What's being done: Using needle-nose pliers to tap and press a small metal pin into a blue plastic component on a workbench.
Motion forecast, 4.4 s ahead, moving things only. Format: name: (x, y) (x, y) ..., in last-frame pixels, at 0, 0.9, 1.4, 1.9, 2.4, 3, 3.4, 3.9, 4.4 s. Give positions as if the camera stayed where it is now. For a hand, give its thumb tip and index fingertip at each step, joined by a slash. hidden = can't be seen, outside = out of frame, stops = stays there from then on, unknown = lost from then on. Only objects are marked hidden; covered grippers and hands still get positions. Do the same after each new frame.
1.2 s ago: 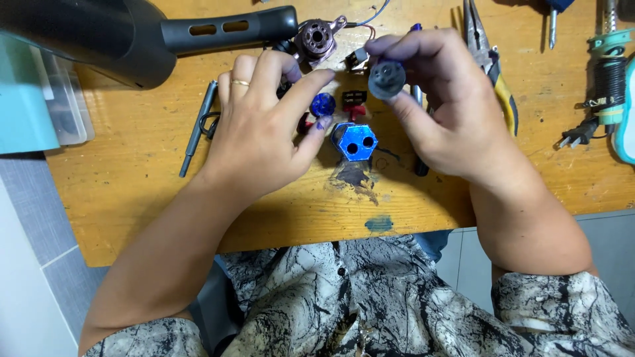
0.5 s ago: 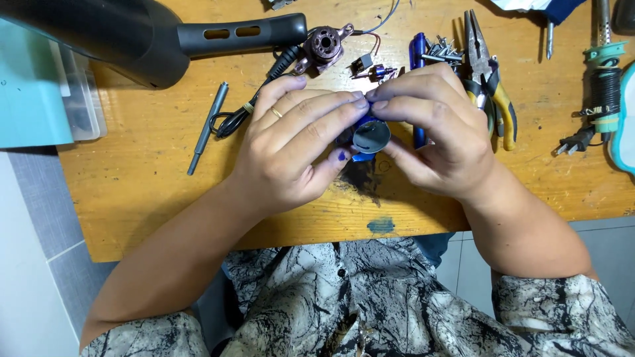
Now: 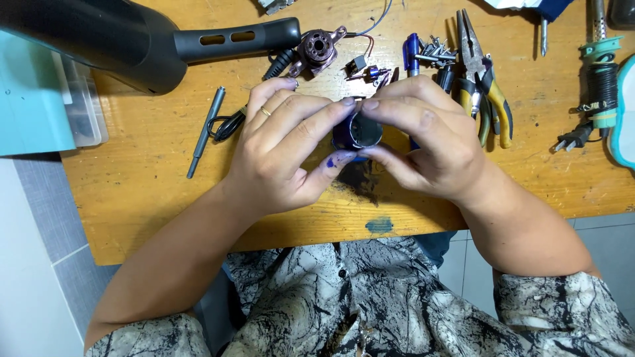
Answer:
blue cylindrical metal motor housing: (358, 130) (336, 123) (313, 121) (323, 121) (320, 122) (298, 89) (305, 94) (311, 104) (311, 105)
black marker pen: (444, 94) (444, 94) (440, 125) (466, 116) (436, 67) (451, 200) (435, 178) (415, 147) (407, 74)
left hand: (351, 154)/(347, 106) (334, 136)/(327, 102) (329, 138)/(293, 84) (337, 141)/(316, 90) (330, 133)/(316, 96) (314, 109)/(291, 66) (322, 115)/(300, 74) (325, 124)/(302, 80) (323, 125)/(301, 82)
right hand: (358, 149)/(370, 107) (490, 44)/(468, 20) (437, 96)/(462, 82) (449, 88)/(462, 66) (419, 75)/(420, 68) (426, 256)/(419, 131) outside (435, 184)/(389, 112) (410, 86)/(385, 84)

